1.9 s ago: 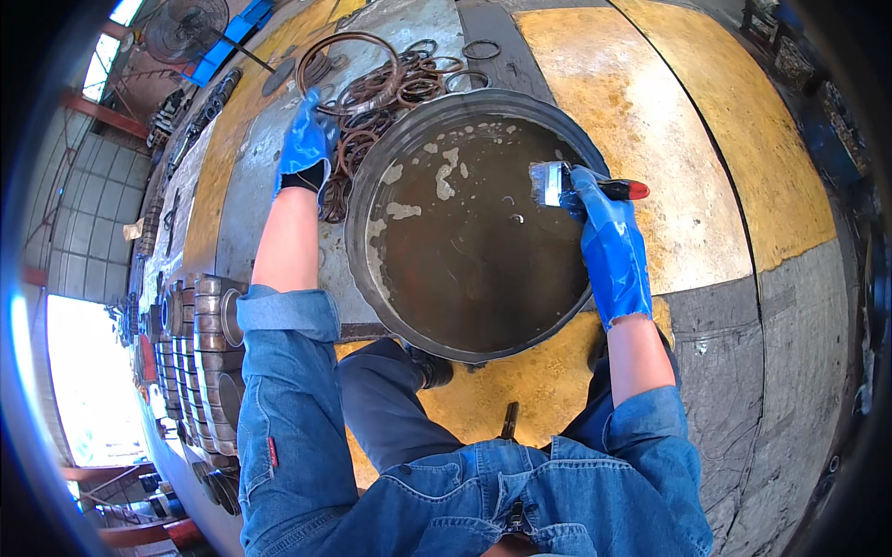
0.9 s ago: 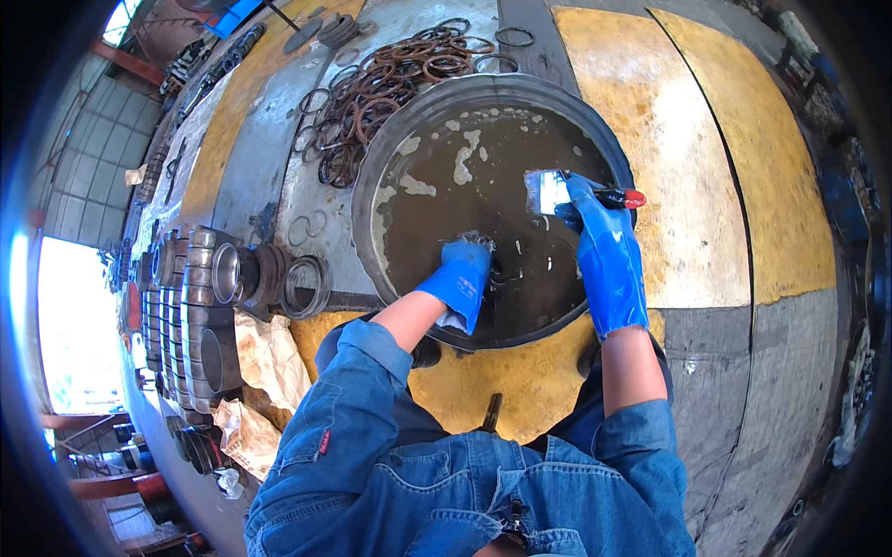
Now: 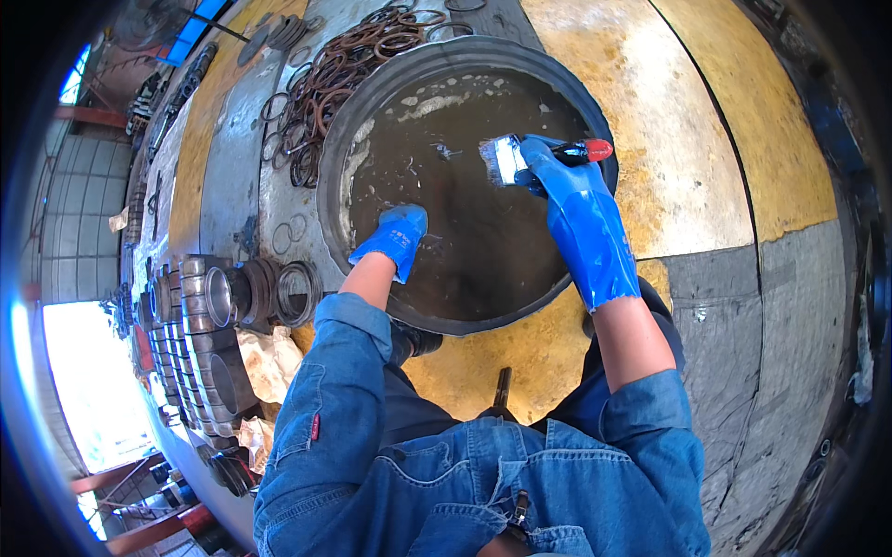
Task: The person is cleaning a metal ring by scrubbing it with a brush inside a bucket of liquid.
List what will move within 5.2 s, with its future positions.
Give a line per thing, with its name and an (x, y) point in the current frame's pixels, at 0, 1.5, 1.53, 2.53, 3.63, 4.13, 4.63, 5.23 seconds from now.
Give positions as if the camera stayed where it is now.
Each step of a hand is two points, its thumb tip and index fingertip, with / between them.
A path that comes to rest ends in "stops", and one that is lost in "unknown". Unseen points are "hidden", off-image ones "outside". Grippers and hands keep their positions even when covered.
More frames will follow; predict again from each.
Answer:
paintbrush with red-tipped black handle: (539, 156) (531, 158) (531, 159) (497, 225) (528, 193) (526, 190) (454, 212) (512, 187)
rust-brown metal ring: hidden (425, 217) (429, 220) (455, 242) hidden (431, 202) (440, 251) (465, 235)
left hand: (416, 223)/(414, 224) (427, 230)/(427, 214) (429, 228)/(429, 213) (464, 211)/(452, 224) (469, 215)/(468, 219) (427, 211)/(427, 202) (431, 237)/(436, 226) (437, 227)/(444, 226)
right hand: (554, 158)/(539, 164) (514, 153)/(508, 162) (514, 155)/(509, 165) (483, 223)/(489, 234) (519, 190)/(527, 193) (513, 195)/(520, 198) (432, 218)/(432, 212) (499, 189)/(510, 194)

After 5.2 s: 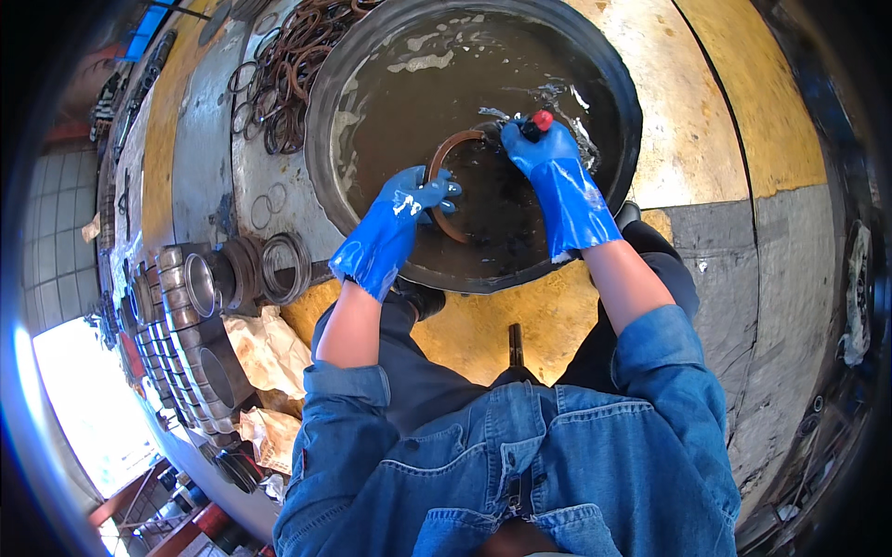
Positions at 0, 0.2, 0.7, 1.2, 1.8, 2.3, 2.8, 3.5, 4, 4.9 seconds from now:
paintbrush with red-tipped black handle: (520, 132) (492, 143) (483, 245) (550, 150) (493, 157) (501, 159) (503, 141) (510, 139) (492, 181) (500, 166)
rust-brown metal ring: (474, 185) (469, 188) (467, 179) (421, 150) (452, 179) (453, 155) (460, 151) (462, 149) (469, 151) (470, 150)
left hand: (444, 178)/(448, 177) (423, 155)/(447, 171) (437, 172)/(444, 173) (368, 137)/(376, 140) (416, 144)/(422, 154) (428, 147)/(424, 142) (434, 152)/(431, 150) (440, 151)/(431, 159) (442, 150)/(441, 157) (480, 166)/(451, 111)
right hand: (507, 135)/(517, 141) (470, 144)/(459, 147) (486, 249)/(470, 240) (542, 152)/(549, 150) (485, 150)/(470, 133) (489, 162)/(492, 165) (498, 135)/(495, 125) (490, 142)/(493, 138) (475, 172)/(472, 177) (506, 163)/(514, 154)

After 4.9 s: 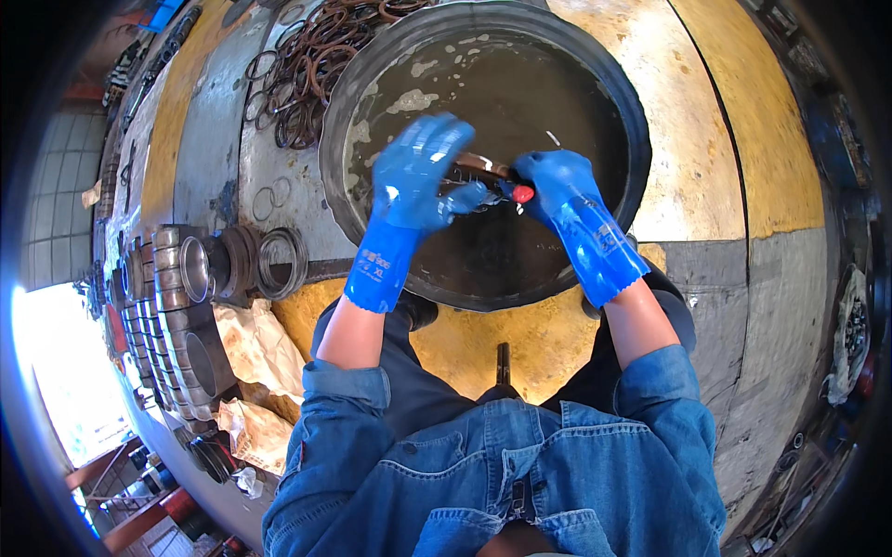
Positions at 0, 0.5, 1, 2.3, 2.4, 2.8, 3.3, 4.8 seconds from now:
paintbrush with red-tipped black handle: (507, 188) (538, 175) (507, 173) (498, 186) (492, 197) (480, 196) (499, 180) (488, 152)
rust-brown metal ring: (481, 170) (445, 176) (454, 168) (460, 167) (463, 164) (473, 162) (465, 174) (462, 193)
left hand: (490, 187)/(468, 131) (421, 144)/(421, 148) (436, 150)/(438, 153) (425, 149)/(434, 147) (418, 148)/(428, 143) (422, 148)/(433, 140) (438, 152)/(446, 155) (439, 166)/(442, 157)
right hand: (513, 186)/(522, 178) (517, 178)/(526, 179) (496, 175)/(499, 188) (489, 183)/(492, 188) (484, 185)/(475, 188) (466, 192)/(463, 193) (506, 179)/(492, 151) (479, 152)/(476, 137)

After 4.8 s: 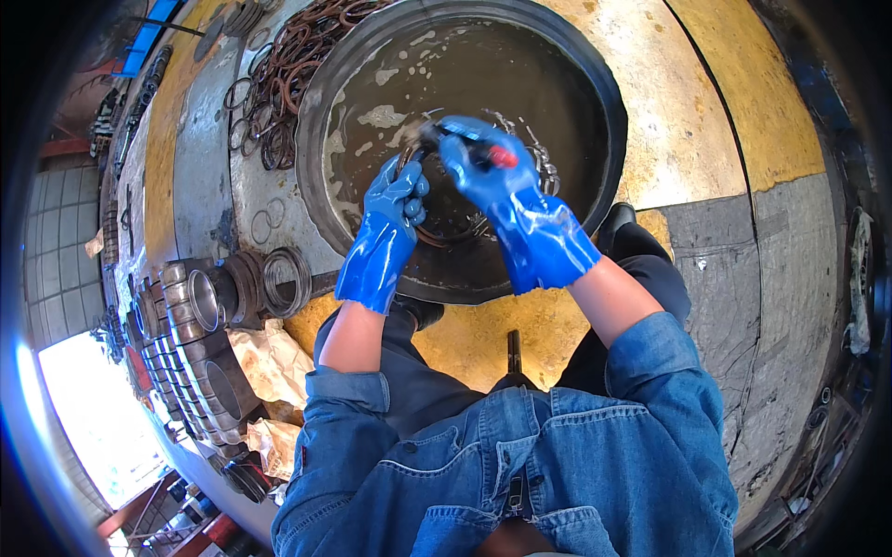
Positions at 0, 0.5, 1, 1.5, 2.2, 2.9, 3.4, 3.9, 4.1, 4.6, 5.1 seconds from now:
paintbrush with red-tipped black handle: (457, 143) (477, 140) (507, 155) (491, 125) (473, 157) (492, 162) (499, 158) (527, 142) (450, 164) (508, 156) (489, 128)
rust-brown metal ring: (443, 188) (425, 183) (428, 172) (424, 173) (429, 170) (409, 150) (424, 152) (425, 189) (429, 187) (425, 165) (422, 175)
left hand: (415, 165)/(418, 155) (391, 164)/(396, 155) (399, 162)/(401, 144) (391, 158)/(401, 143) (414, 161)/(413, 144) (375, 150)/(378, 133) (384, 156)/(361, 132) (400, 166)/(404, 157) (400, 163)/(405, 155) (399, 156)/(398, 140) (390, 159)/(393, 149)
right hand: (448, 145)/(443, 131) (449, 142)/(443, 137) (494, 150)/(491, 163) (474, 126)/(471, 115) (466, 162)/(457, 142) (472, 161)/(475, 174) (483, 160)/(495, 165) (504, 140)/(511, 139) (443, 174)/(432, 152) (494, 149)/(494, 164) (472, 129)/(467, 116)

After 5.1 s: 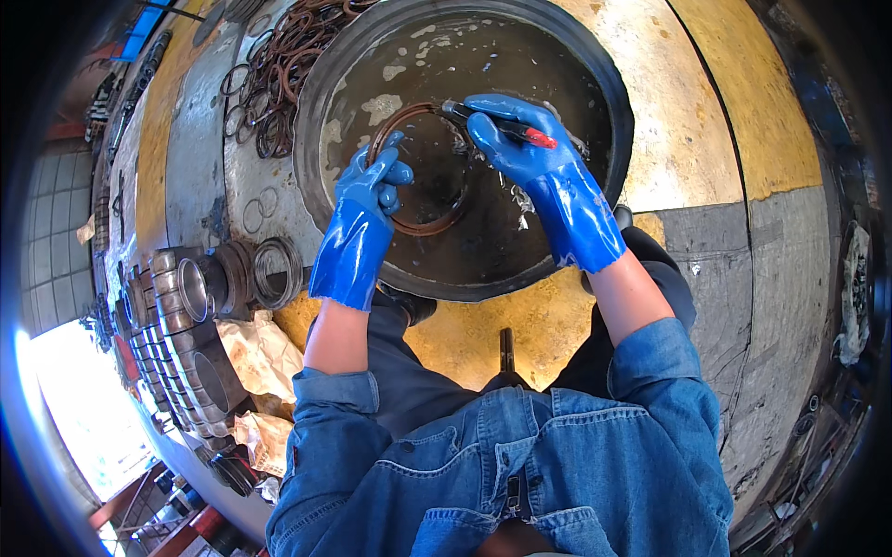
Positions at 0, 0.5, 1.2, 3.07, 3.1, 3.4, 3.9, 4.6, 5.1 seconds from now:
paintbrush with red-tipped black handle: (495, 124) (486, 182) (489, 166) (523, 146) (530, 146) (436, 191) (495, 174) (503, 141) (479, 158)
rust-brown metal ring: (422, 168) (421, 158) (443, 161) (433, 180) (430, 181) (438, 180) (413, 155) (423, 157) (426, 156)
left hand: (391, 150)/(393, 140) (400, 147)/(400, 132) (430, 157)/(431, 139) (415, 160)/(417, 151) (408, 159)/(411, 153) (397, 158)/(400, 155) (385, 147)/(385, 133) (395, 150)/(399, 133) (402, 150)/(401, 134)
right hand: (478, 123)/(472, 110) (467, 184)/(473, 198) (477, 169)/(475, 177) (508, 143)/(513, 138) (511, 143)/(517, 142) (435, 189)/(418, 170) (484, 171)/(485, 185) (492, 148)/(490, 149) (466, 164)/(458, 150)

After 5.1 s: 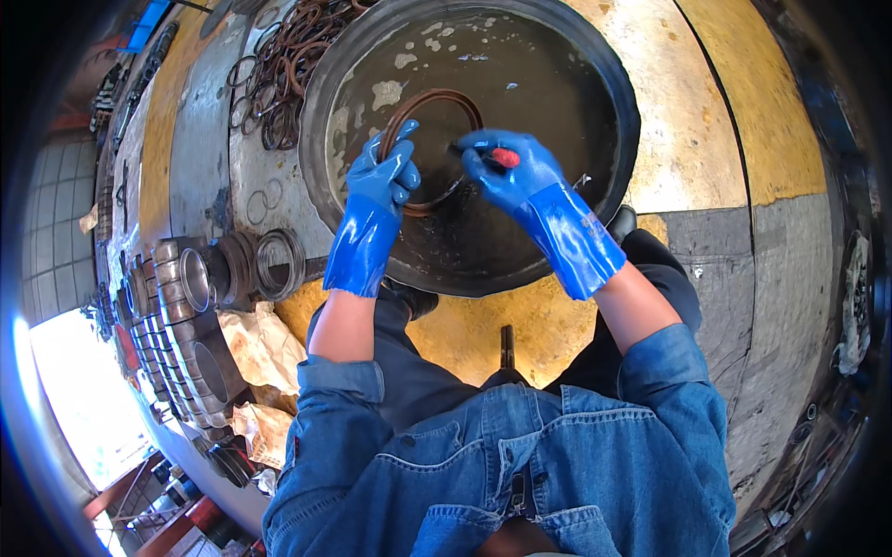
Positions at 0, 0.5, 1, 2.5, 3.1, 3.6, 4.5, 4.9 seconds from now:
paintbrush with red-tipped black handle: (484, 155) (484, 174) (481, 171) (515, 144) (522, 145) (516, 141) hidden hidden
rust-brown metal ring: (431, 152) (447, 159) (433, 156) (426, 150) (409, 138) (412, 133) (504, 185) outside
left hand: (407, 146)/(406, 129) (432, 157)/(430, 139) (410, 148)/(411, 133) (383, 144)/(405, 134) (364, 126)/(402, 120) (444, 181)/(443, 172) (508, 249)/(508, 243) outside
right hand: (470, 161)/(462, 146) (475, 174)/(471, 181) (475, 170)/(481, 164) (499, 142)/(501, 148) (506, 148)/(508, 153) (492, 142)/(483, 137) unknown

